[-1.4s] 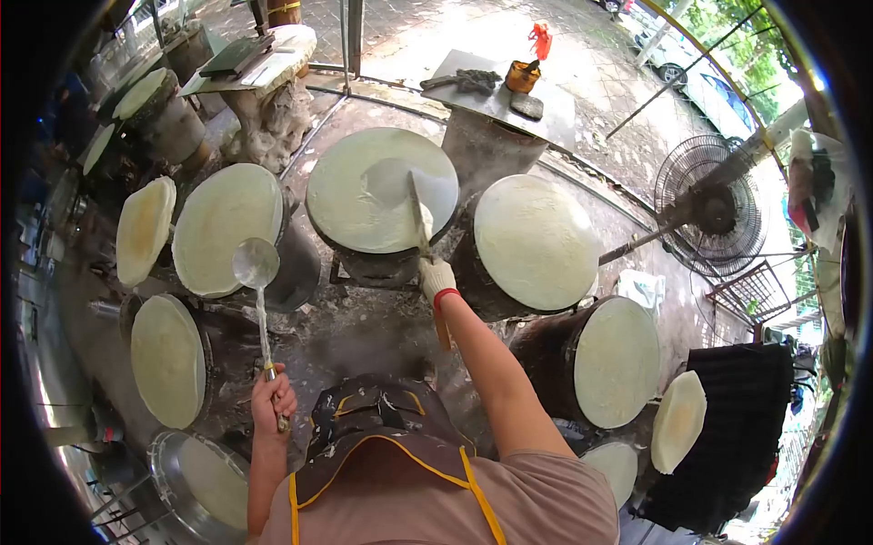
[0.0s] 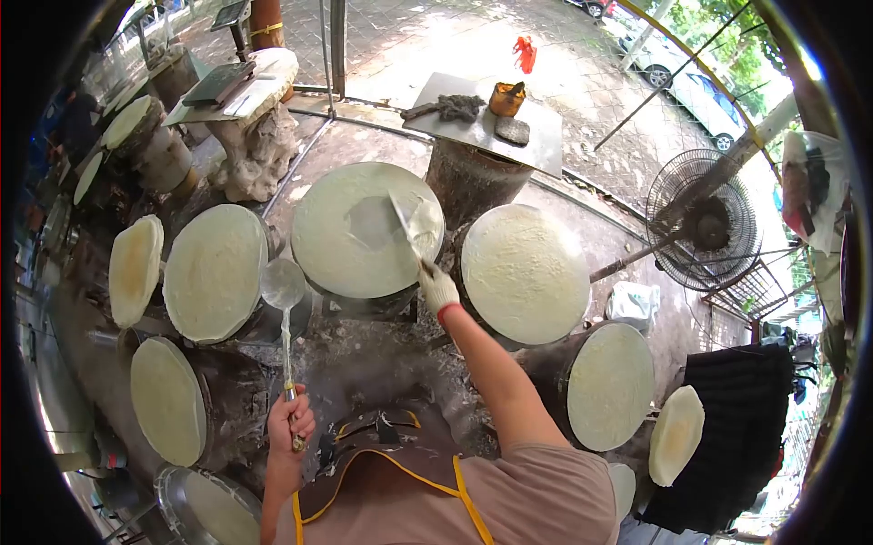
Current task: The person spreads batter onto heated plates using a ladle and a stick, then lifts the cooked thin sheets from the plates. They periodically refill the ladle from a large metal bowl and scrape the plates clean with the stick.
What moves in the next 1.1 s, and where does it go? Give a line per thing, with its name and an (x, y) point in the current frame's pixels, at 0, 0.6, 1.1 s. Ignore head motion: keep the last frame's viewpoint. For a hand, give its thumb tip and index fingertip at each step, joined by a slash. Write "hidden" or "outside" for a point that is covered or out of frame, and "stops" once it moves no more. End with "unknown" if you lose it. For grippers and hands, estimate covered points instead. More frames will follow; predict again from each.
flat batter spreading stick: (417, 255) (400, 309) (405, 253)
left hand: (293, 400)/(300, 388) (275, 389)/(283, 379) (294, 380)/(302, 366)
right hand: (422, 270)/(425, 263) (418, 330)/(415, 323) (409, 265)/(409, 262)

